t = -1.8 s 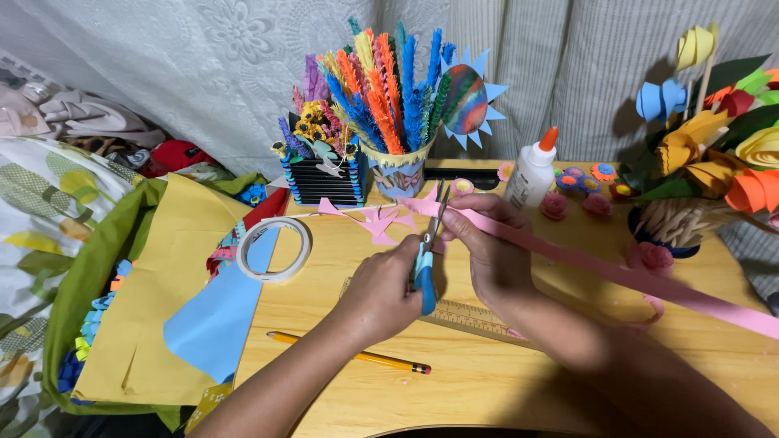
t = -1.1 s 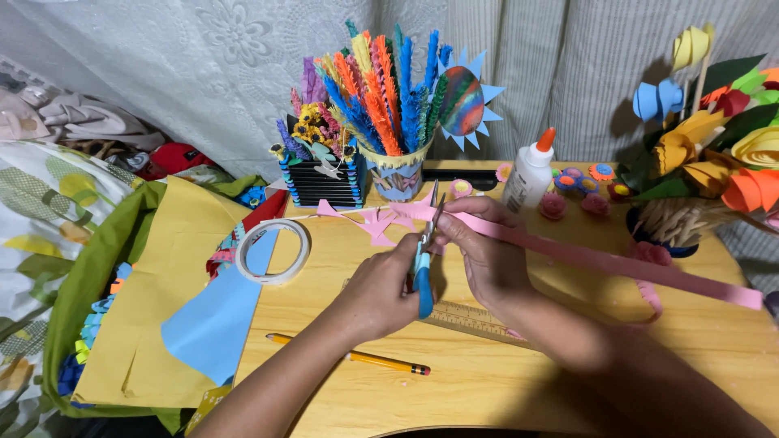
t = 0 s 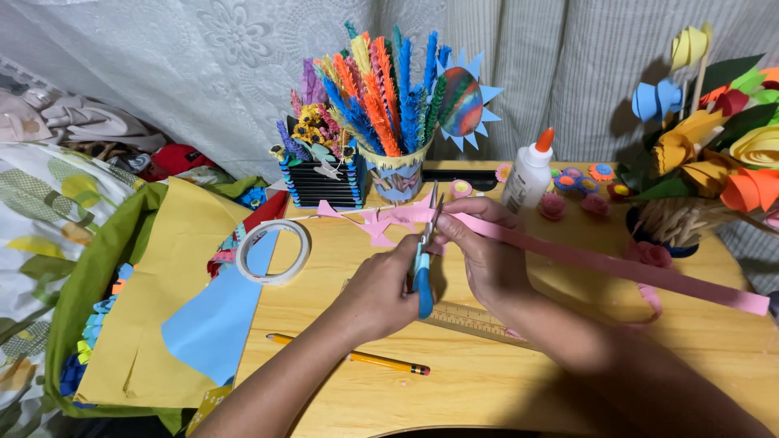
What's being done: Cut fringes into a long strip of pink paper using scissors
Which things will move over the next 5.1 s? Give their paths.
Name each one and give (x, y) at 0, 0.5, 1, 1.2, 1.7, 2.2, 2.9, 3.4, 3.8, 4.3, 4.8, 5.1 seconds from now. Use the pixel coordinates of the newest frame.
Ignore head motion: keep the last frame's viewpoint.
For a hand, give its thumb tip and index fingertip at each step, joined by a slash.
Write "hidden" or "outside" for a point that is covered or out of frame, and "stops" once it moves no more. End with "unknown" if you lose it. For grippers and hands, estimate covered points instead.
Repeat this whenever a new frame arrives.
long pink paper strip: (576, 257) (573, 256) (570, 253) (574, 259) (570, 255) (569, 254) (559, 252) (553, 254) stops
left hand: (428, 288)/(432, 253) (429, 285)/(431, 252) (426, 284)/(429, 255) (417, 280)/(419, 255) (412, 280)/(416, 254) (423, 281)/(421, 261) (421, 284)/(420, 241) (420, 286)/(424, 238) (421, 285)/(424, 241) stops

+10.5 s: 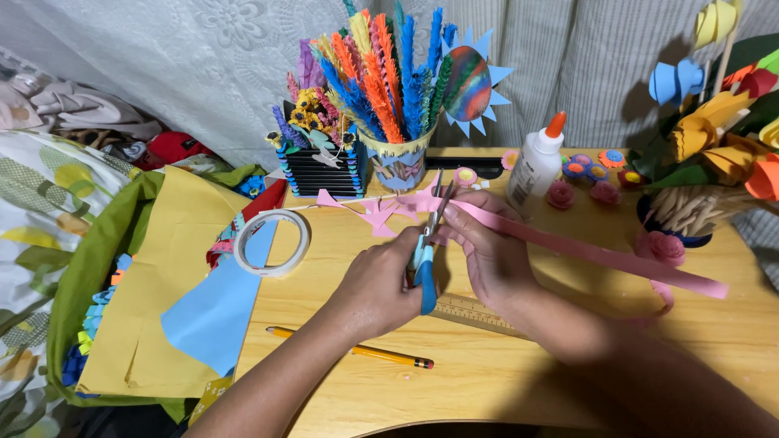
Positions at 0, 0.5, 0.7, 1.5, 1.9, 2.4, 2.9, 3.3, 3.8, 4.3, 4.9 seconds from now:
left hand: (430, 283)/(433, 242) (429, 285)/(432, 249) (428, 284)/(431, 252) (430, 284)/(433, 242) (431, 285)/(430, 255) (431, 281)/(427, 265) (432, 283)/(431, 260) (428, 280)/(429, 253) (428, 277)/(429, 248) stops

